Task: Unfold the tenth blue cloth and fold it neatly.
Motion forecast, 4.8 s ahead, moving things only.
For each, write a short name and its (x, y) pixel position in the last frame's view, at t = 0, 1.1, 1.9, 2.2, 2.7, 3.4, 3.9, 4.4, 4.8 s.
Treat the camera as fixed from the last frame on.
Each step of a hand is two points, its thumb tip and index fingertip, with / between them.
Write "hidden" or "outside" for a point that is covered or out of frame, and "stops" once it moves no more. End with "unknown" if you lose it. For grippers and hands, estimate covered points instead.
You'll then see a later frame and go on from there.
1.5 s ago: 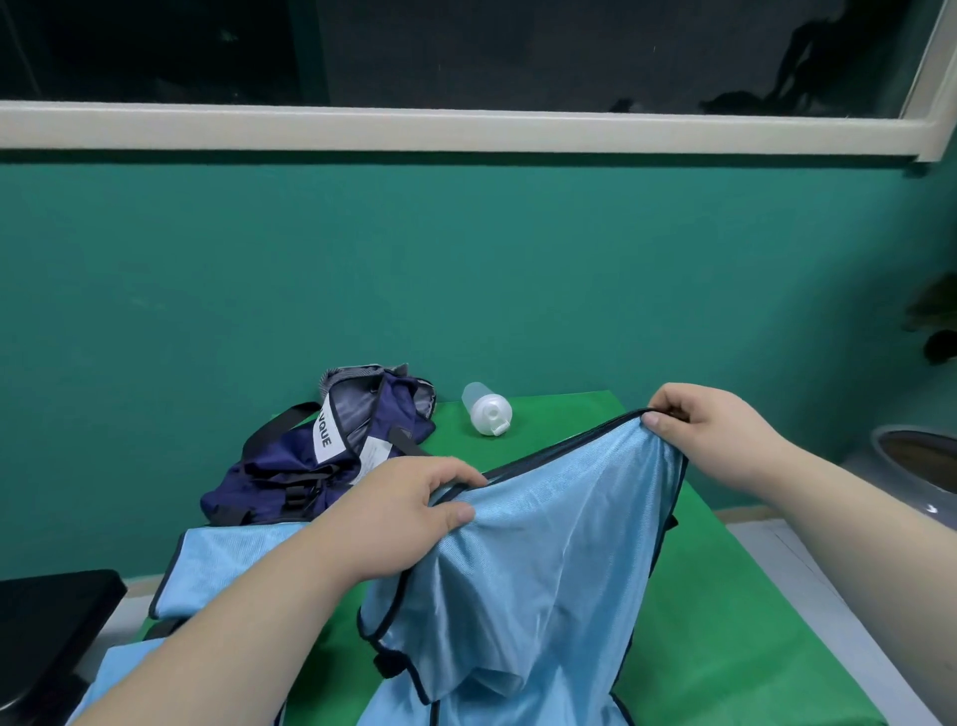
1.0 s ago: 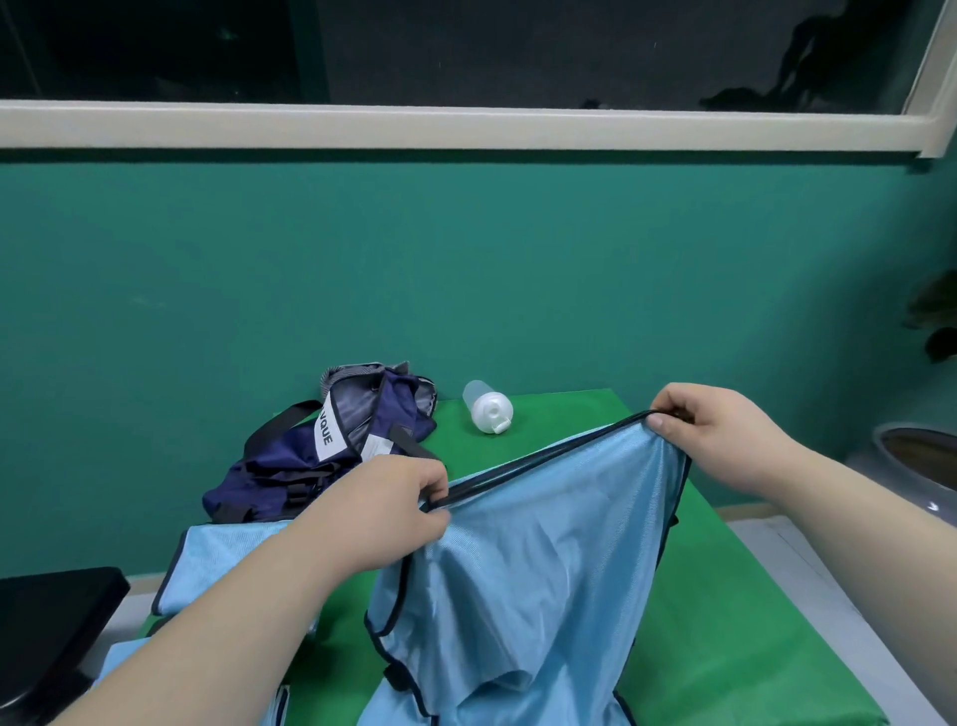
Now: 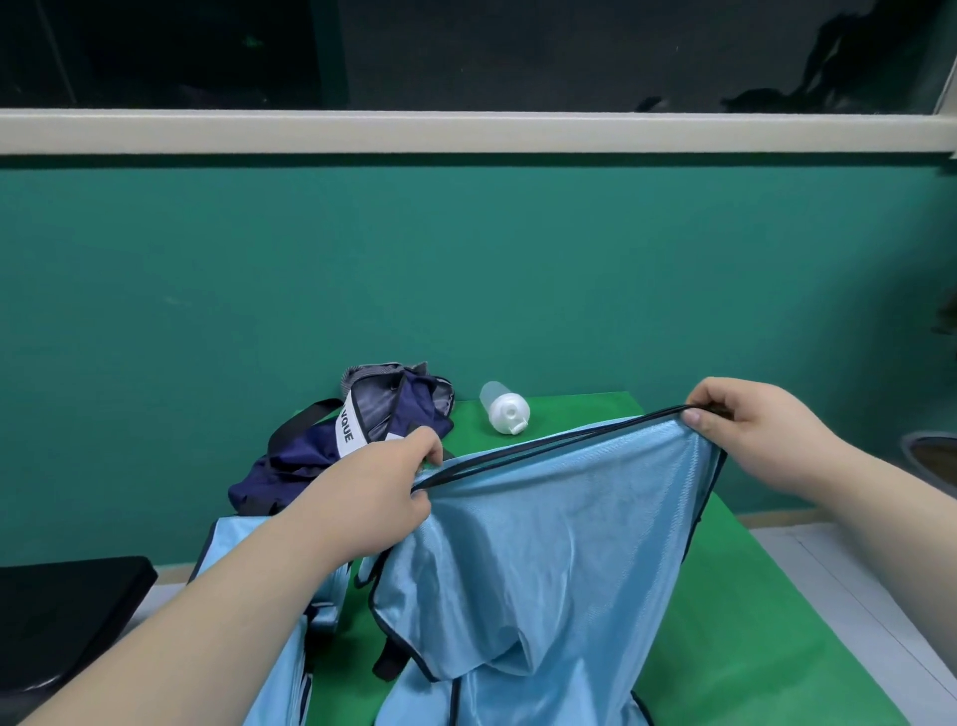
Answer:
light blue sports bib with black trim: (541, 576) (540, 593) (539, 571) (545, 543) (534, 487) (514, 324) (558, 356) (597, 659) (616, 680)
left hand: (424, 483)/(436, 462) (399, 513)/(419, 512) (405, 467)/(401, 473) (414, 482)/(393, 464) (400, 422)/(380, 414) (362, 189)/(377, 197) (357, 361)/(398, 358) outside outside
right hand: (683, 414)/(692, 427) (685, 427)/(692, 439) (691, 415)/(699, 428) (694, 391)/(701, 400) (686, 347)/(698, 353) (654, 158)/(657, 156) (773, 331)/(777, 324) (816, 715)/(833, 716) (822, 705)/(844, 698)

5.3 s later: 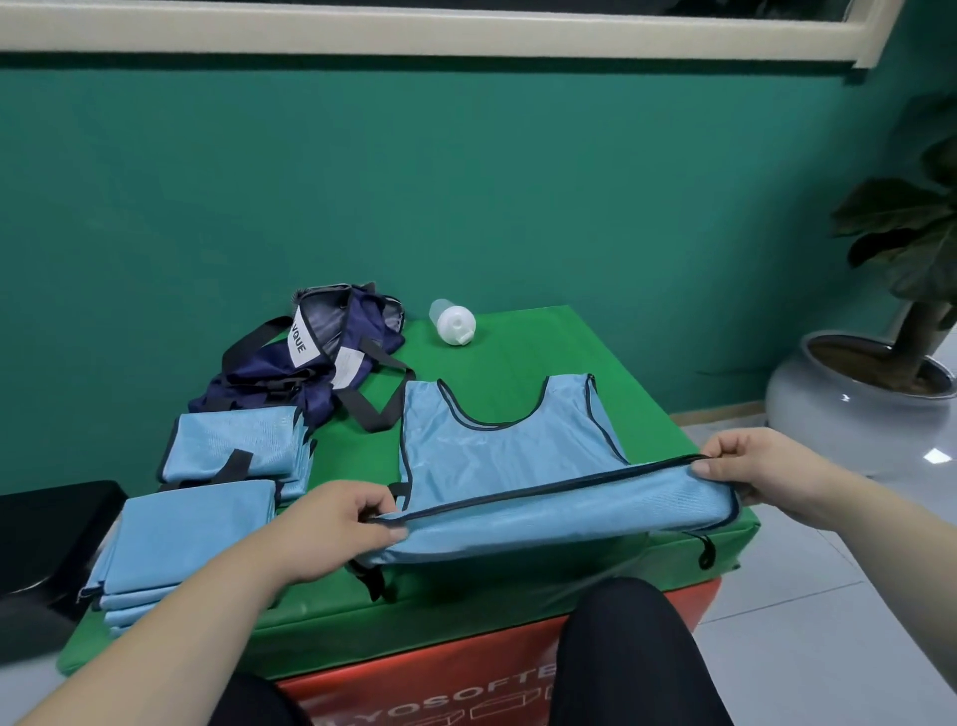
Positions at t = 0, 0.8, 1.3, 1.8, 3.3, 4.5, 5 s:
light blue sports bib with black trim: (531, 486) (528, 492) (519, 457) (513, 463) (519, 446) stops
left hand: (408, 534)/(390, 533) (396, 442)/(406, 442) (420, 371)/(421, 367) (468, 451)/(456, 440) (409, 546)/(400, 513) (560, 500)/(546, 473) (560, 497)/(546, 469)
right hand: (688, 483)/(703, 477) (649, 408)/(663, 426) (591, 374)/(605, 379) (551, 421)/(570, 408) (472, 495)/(472, 464) (671, 492)/(667, 492) (653, 489)/(643, 470)

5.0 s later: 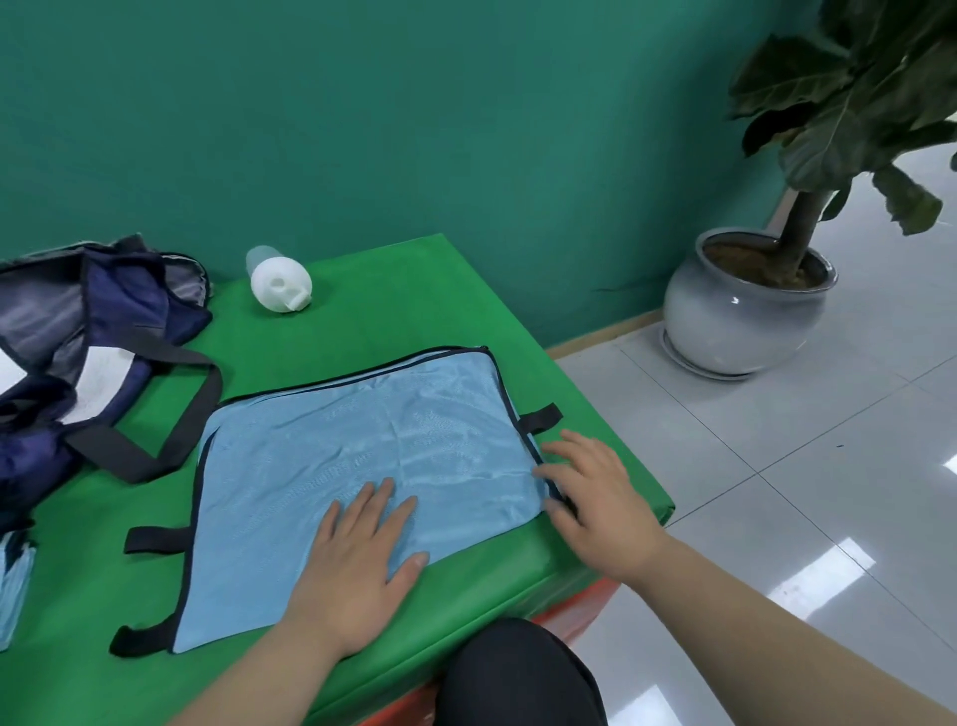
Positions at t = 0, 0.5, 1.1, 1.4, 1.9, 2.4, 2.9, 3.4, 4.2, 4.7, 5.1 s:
light blue sports bib with black trim: (366, 472) (361, 475) (362, 480) (367, 479) (341, 544) (345, 562) (349, 523) (343, 522) (347, 509) (338, 517) (329, 525)
left hand: (419, 549)/(409, 489) (405, 561)/(406, 500) (219, 641)/(218, 621) (155, 676)/(168, 650) (102, 700)/(106, 696) (98, 605)/(145, 573) (251, 572)/(258, 544) (226, 584)/(219, 543) (152, 666)/(165, 588) outside/(108, 693) outside/(91, 708)
right hand: (546, 498)/(534, 469) (536, 512)/(536, 461) (538, 512)/(543, 488) (571, 501)/(557, 496) (597, 529)/(579, 525) (553, 463)/(548, 469) (429, 478)/(430, 435) (432, 466)/(432, 418) (270, 655)/(259, 602) (207, 666)/(223, 646) (218, 705)/(202, 682)

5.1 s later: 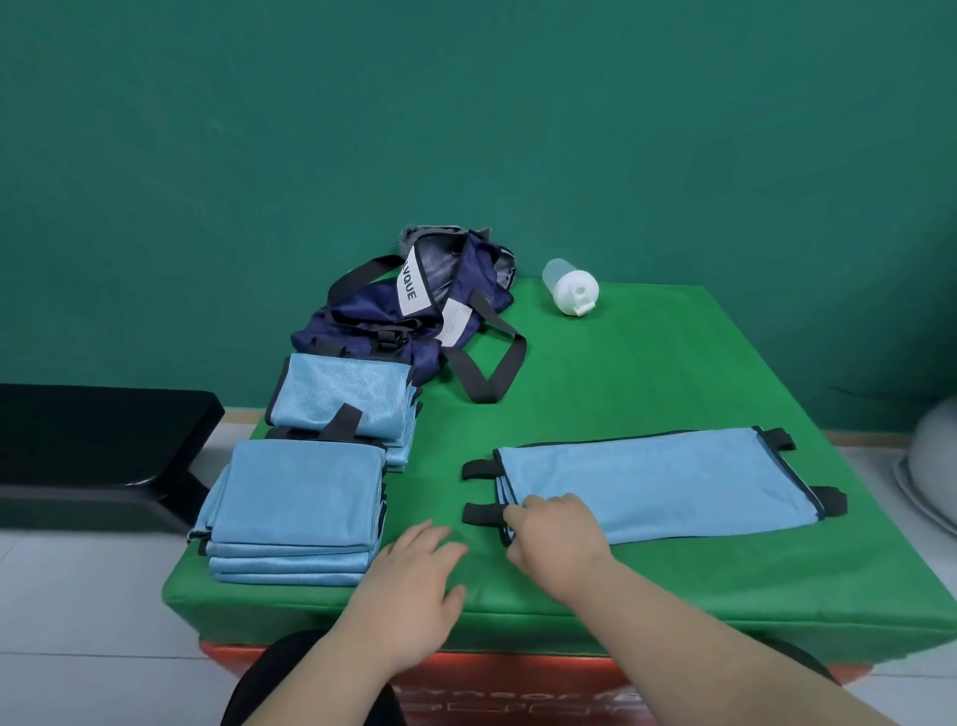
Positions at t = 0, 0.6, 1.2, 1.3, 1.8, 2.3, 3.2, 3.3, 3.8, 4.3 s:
light blue sports bib with black trim: (650, 485) (691, 507) (724, 501) (733, 487) (712, 410) (619, 459) (573, 454) (575, 452) (572, 456) (585, 492)
left hand: (466, 577)/(470, 531) (541, 612)/(516, 487) (639, 489)/(656, 482) (650, 444)/(663, 442) (667, 219)/(676, 229) (560, 329)/(568, 327) (536, 381)/(537, 366) (538, 375)/(536, 368) (518, 367)/(520, 356) (538, 437)/(550, 429)
right hand: (533, 575)/(532, 553) (644, 540)/(641, 538) (791, 465)/(801, 464) (804, 435)/(799, 435) (871, 244)/(885, 247) (687, 315)/(675, 313) (600, 377)/(602, 358) (594, 377)/(597, 350) (599, 365)/(593, 370) (620, 411)/(614, 399)

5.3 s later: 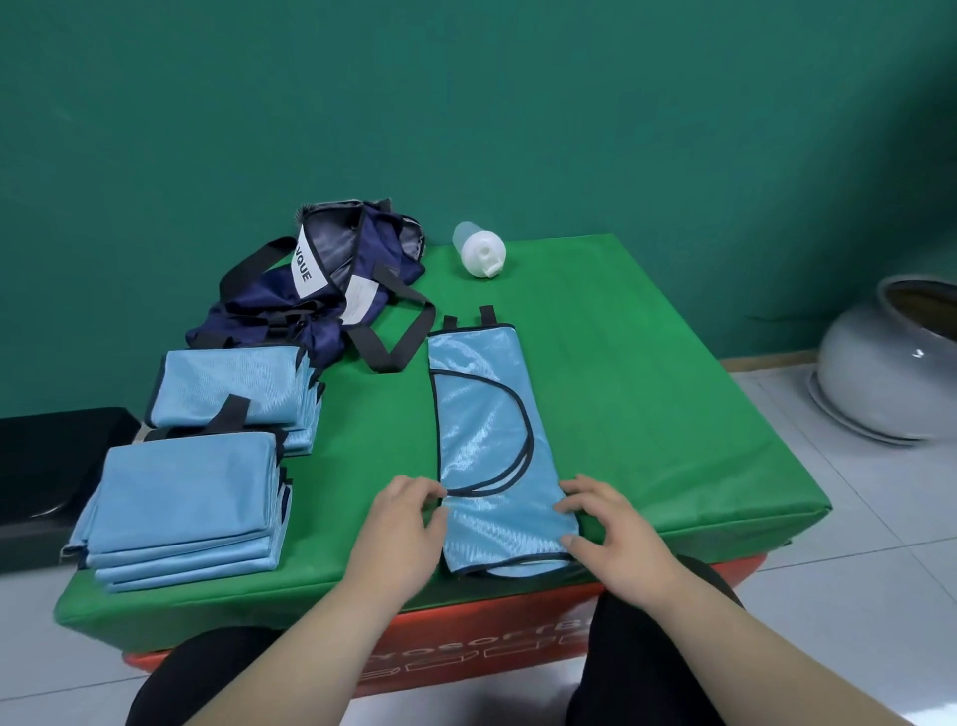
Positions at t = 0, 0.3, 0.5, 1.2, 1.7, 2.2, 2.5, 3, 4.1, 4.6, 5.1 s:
light blue sports bib with black trim: (490, 449) (488, 446) (489, 443) (490, 443) (490, 435) (489, 429) stops
left hand: (447, 503)/(448, 494) (481, 607)/(485, 551) (482, 557)/(483, 544) (476, 551)/(489, 532) (472, 531)/(485, 502) (469, 535)/(487, 478) (472, 513)/(489, 487) (476, 500)/(489, 481) (462, 506)/(454, 504) (462, 499)/(459, 490) (441, 503)/(469, 500)
right hand: (560, 539)/(554, 512) (550, 583)/(542, 546) (554, 551)/(548, 540) (547, 593)/(529, 535) (557, 540)/(542, 517) (563, 499)/(544, 484) (561, 496)/(544, 480) (567, 545)/(541, 482) (567, 538)/(544, 498) (553, 510)/(551, 466) (548, 506)/(549, 464)

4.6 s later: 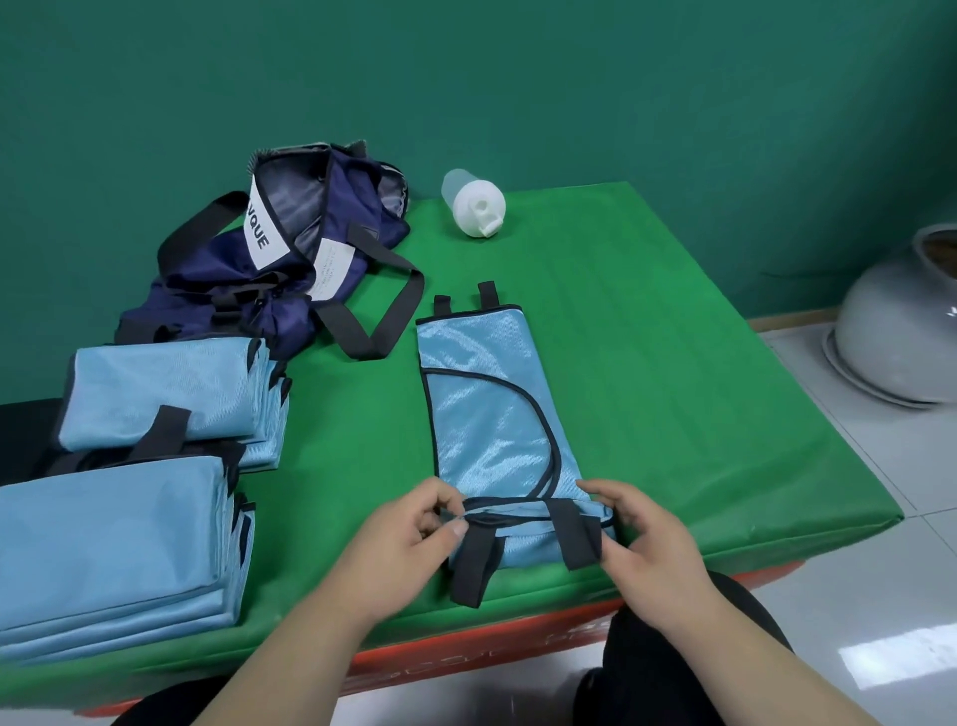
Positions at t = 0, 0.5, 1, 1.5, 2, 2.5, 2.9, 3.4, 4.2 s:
light blue sports bib with black trim: (493, 437) (490, 435) (491, 435) (499, 455) (508, 504) (499, 438) (489, 428) (491, 429) (494, 442)
left hand: (466, 528)/(462, 519) (439, 526)/(474, 531) (472, 539)/(480, 505) (475, 574)/(480, 549) (461, 609)/(463, 581) (437, 365)/(438, 365) (460, 385)/(458, 366) (492, 447)/(472, 363) (502, 542)/(492, 484)
right hand: (576, 534)/(575, 484) (570, 528)/(571, 479) (576, 529)/(572, 481) (592, 576)/(591, 547) (593, 581)/(606, 552) (524, 353)/(521, 352) (517, 373)/(528, 343) (492, 411)/(491, 355) (536, 549)/(521, 488)

